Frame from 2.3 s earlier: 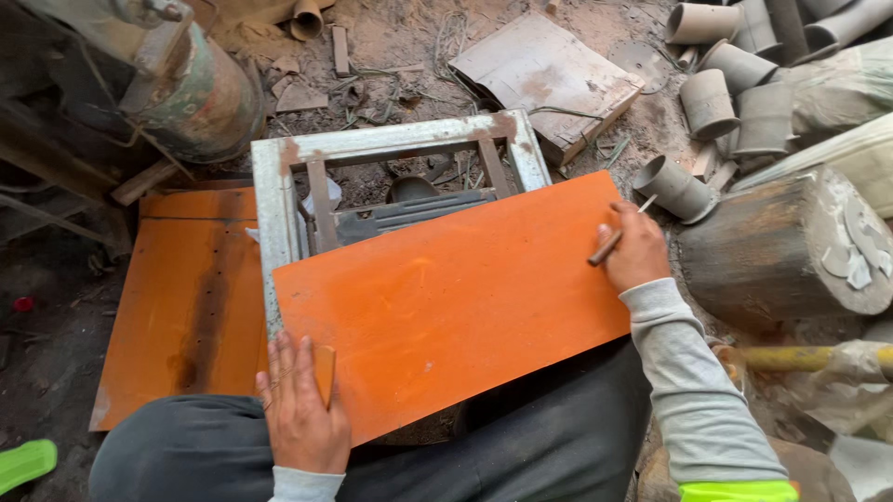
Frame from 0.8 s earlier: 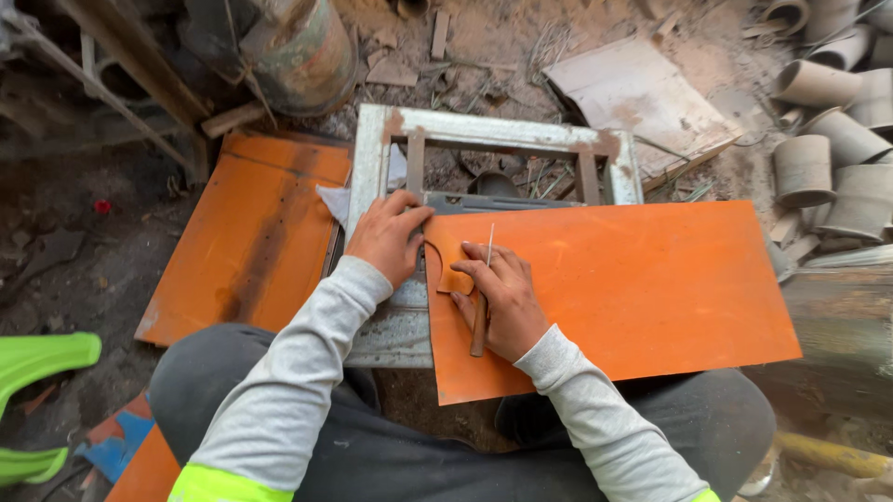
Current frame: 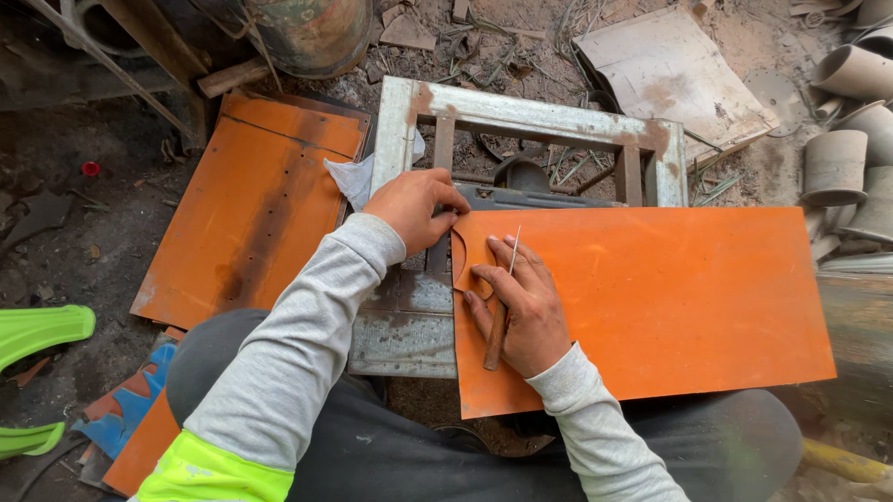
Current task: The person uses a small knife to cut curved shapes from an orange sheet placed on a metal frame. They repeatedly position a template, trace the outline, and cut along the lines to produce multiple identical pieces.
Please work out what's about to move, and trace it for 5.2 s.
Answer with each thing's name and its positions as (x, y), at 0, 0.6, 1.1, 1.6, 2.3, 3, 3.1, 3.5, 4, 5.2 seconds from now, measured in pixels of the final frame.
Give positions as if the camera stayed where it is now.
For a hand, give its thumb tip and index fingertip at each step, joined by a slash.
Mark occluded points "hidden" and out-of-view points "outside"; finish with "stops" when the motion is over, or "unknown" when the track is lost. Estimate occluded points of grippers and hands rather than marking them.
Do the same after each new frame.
wooden-handled scribing knife: (500, 314) (498, 316) (495, 316) (495, 316) (496, 316) (497, 314) (498, 315) (497, 315) (568, 263) (540, 231)
left hand: (453, 217)/(463, 212) (452, 214)/(460, 213) (453, 218)/(460, 214) (454, 219)/(460, 212) (448, 213)/(459, 210) (451, 218)/(460, 213) (452, 218)/(462, 214) (452, 266)/(465, 239) (465, 297)/(465, 266) (468, 297)/(465, 260)
right hand: (471, 297)/(480, 270) (470, 297)/(478, 269) (466, 296)/(475, 270) (466, 296)/(474, 269) (468, 298)/(475, 272) (467, 297)/(474, 269) (466, 298)/(474, 270) (468, 302)/(474, 272) (531, 239)/(517, 233) (501, 219)/(493, 220)

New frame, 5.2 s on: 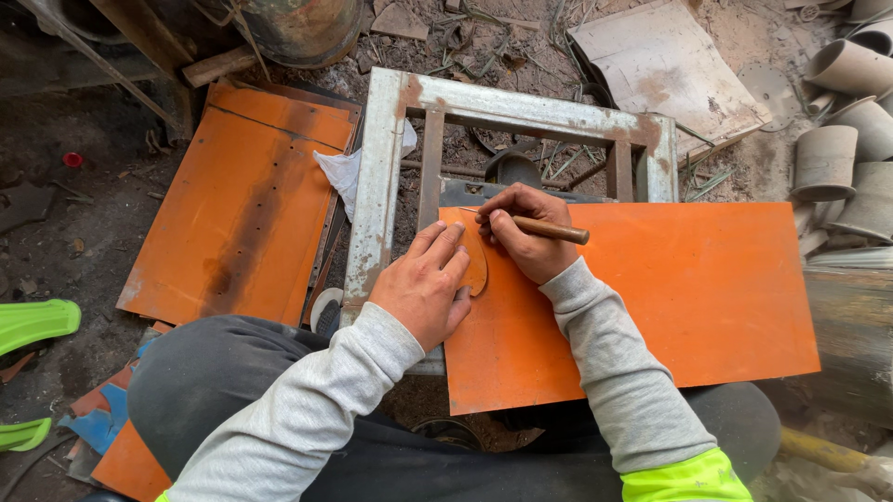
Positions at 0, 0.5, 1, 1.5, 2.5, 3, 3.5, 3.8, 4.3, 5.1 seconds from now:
small curved orange template: (473, 257) (476, 256) (473, 260) (475, 265) (469, 261) (449, 228) (445, 225) (445, 223) (469, 260) (453, 253)
wooden-handled scribing knife: (534, 226) (529, 239) (536, 325) (556, 360) (594, 307) (476, 148) (455, 145) (464, 140) (570, 177) (482, 217)
left hand: (461, 292)/(458, 254) (464, 292)/(459, 255) (465, 295)/(461, 256) (460, 292)/(464, 268) (451, 282)/(462, 260) (480, 287)/(472, 264) (480, 284)/(473, 264) (478, 285)/(472, 265) (465, 290)/(467, 253) (465, 287)/(425, 213)
right hand: (495, 213)/(487, 214) (494, 223)/(485, 222) (511, 299)/(503, 295) (517, 333)/(504, 326) (547, 288)/(539, 280) (452, 183)/(457, 181) (437, 186)/(443, 182) (445, 180)/(451, 176) (525, 193)/(515, 200) (453, 253)/(454, 256)

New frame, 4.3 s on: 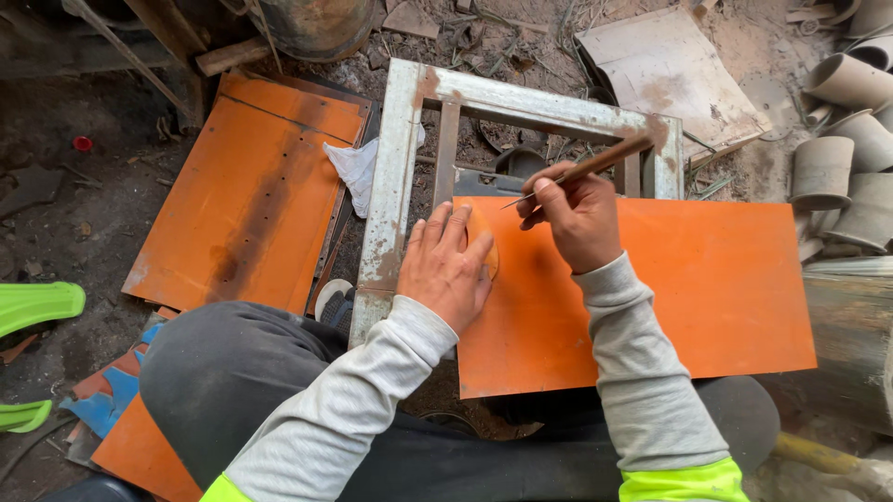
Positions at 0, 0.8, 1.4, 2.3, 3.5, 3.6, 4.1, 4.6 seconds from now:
large rectangular orange sheet: (631, 293) (631, 293) (631, 293) (621, 290) (654, 322) (654, 322) (633, 322) (629, 323)
small curved orange template: (484, 244) (470, 237) (463, 235) (485, 242) (472, 236) (478, 257) (521, 262) (511, 266)
wooden-handled scribing knife: (586, 167) (499, 203) (470, 217) (807, 278) (658, 361) (643, 359) (550, 317) (542, 318)
left hand: (479, 273)/(483, 238) (479, 271)/(445, 196) (481, 269)/(441, 192) (485, 266)/(473, 211) (443, 218)/(445, 215) (463, 221)/(473, 223) (475, 188)/(491, 187) (448, 187)/(469, 182)
right hand: (542, 181)/(532, 187) (470, 237)/(470, 240) (470, 215)/(466, 213) (807, 272)/(802, 274) (638, 319)/(628, 298) (619, 314)/(609, 296) (529, 301)/(537, 272) (507, 312)/(522, 268)

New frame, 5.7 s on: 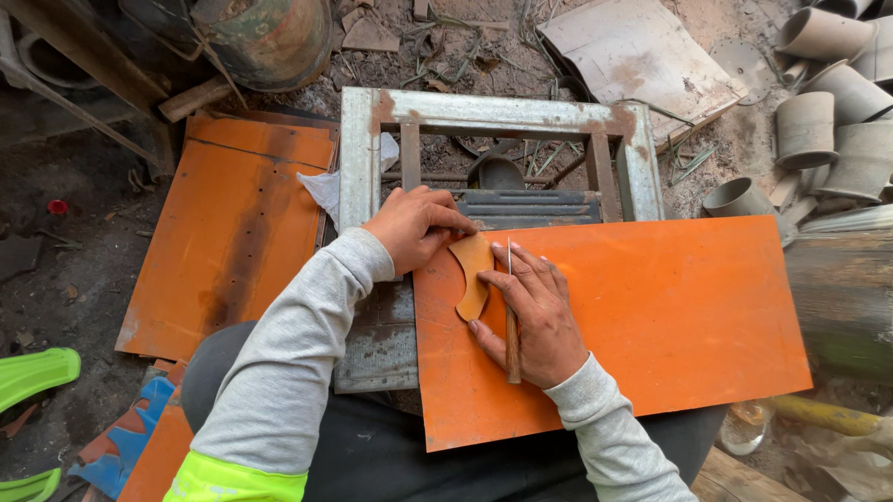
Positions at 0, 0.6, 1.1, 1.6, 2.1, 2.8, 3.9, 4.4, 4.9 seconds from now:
wooden-handled scribing knife: (512, 325) (510, 326) (509, 325) (509, 327) (508, 325) (508, 320) (557, 235) (553, 222) (533, 268)
left hand: (445, 235)/(470, 231) (454, 242)/(469, 232) (454, 244)/(468, 232) (452, 242)/(466, 232) (450, 243)/(465, 234) (449, 238)/(463, 232) (473, 317)/(474, 272) stops
right hand: (475, 323)/(485, 275) (473, 323)/(478, 275) (476, 323)/(477, 274) (475, 325)/(476, 277) (475, 324)/(476, 276) (475, 322)/(475, 276) (512, 224)/(505, 228) (505, 219)/(499, 224) (499, 242)/(491, 242)

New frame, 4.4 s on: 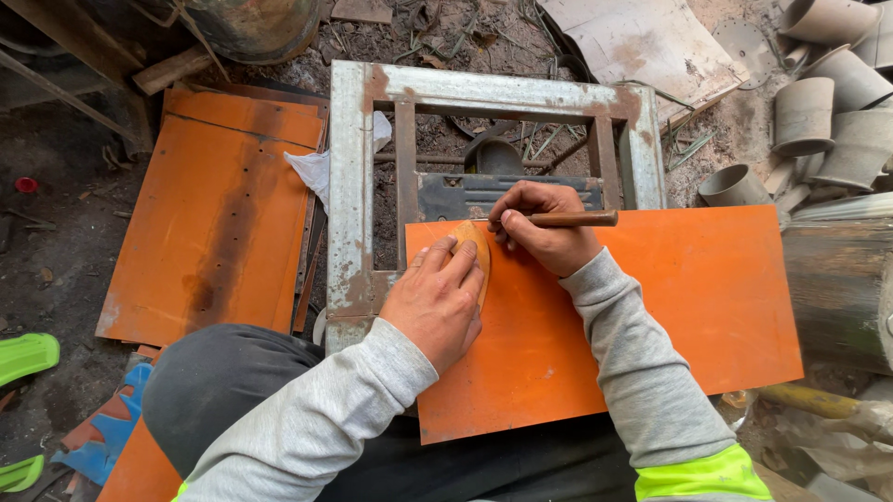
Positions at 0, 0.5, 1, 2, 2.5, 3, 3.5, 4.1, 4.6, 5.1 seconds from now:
small curved orange template: (477, 257) (476, 261) (474, 265) (474, 267) (466, 253) (438, 240) (443, 238) (473, 267) (463, 254) (460, 263)
wooden-handled scribing knife: (555, 219) (532, 267) (529, 368) (520, 393) (593, 246) (470, 163) (475, 158) (560, 199) (497, 231) (484, 215)
left hand: (471, 312)/(473, 267) (471, 317)/(469, 272) (469, 317)/(467, 274) (466, 306)/(466, 286) (478, 305)/(478, 284) (478, 300)/(476, 274) (479, 301)/(476, 278) (472, 307)/(463, 250) (469, 305)/(445, 233) (473, 306)/(441, 230)
right hand: (504, 214)/(497, 220) (497, 239)/(489, 239) (504, 322)/(496, 317) (487, 348)/(482, 339) (527, 246)/(523, 245) (438, 202)/(446, 209) (442, 198)/(451, 202) (512, 228)/(514, 232) (467, 268)/(470, 272) (461, 258)/(463, 255)

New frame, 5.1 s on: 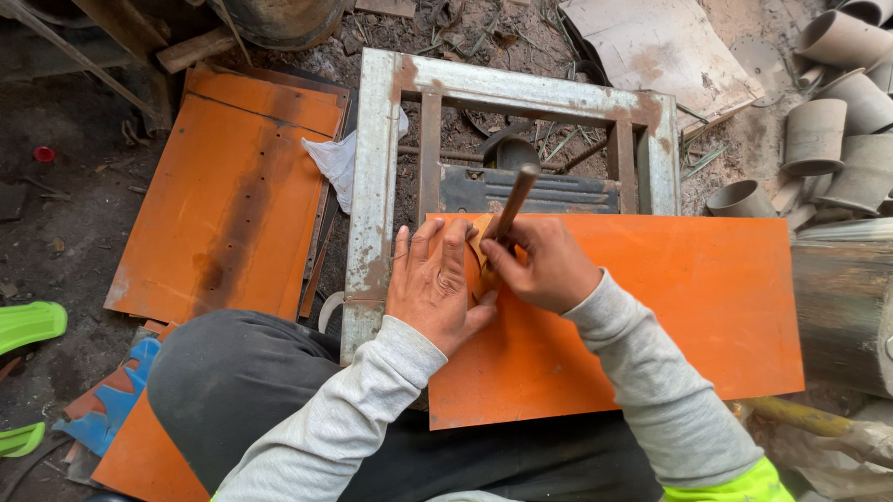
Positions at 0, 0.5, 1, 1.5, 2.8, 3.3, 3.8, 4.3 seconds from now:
small curved orange template: (481, 255) (492, 263) (477, 278) (520, 293) (506, 277) stops
wooden-handled scribing knife: (509, 209) (605, 281) (629, 295) (610, 309) (521, 338) stops
left hand: (490, 299)/(466, 221) (488, 299)/(476, 230) (453, 317)/(451, 296) (514, 246)/(532, 238) (476, 231)/(493, 230) (488, 238)/(490, 232) stops
right hand: (484, 250)/(485, 248) (544, 263)/(536, 253) (579, 278)/(565, 270) (572, 278)/(558, 272) (496, 320)/(507, 285) stops

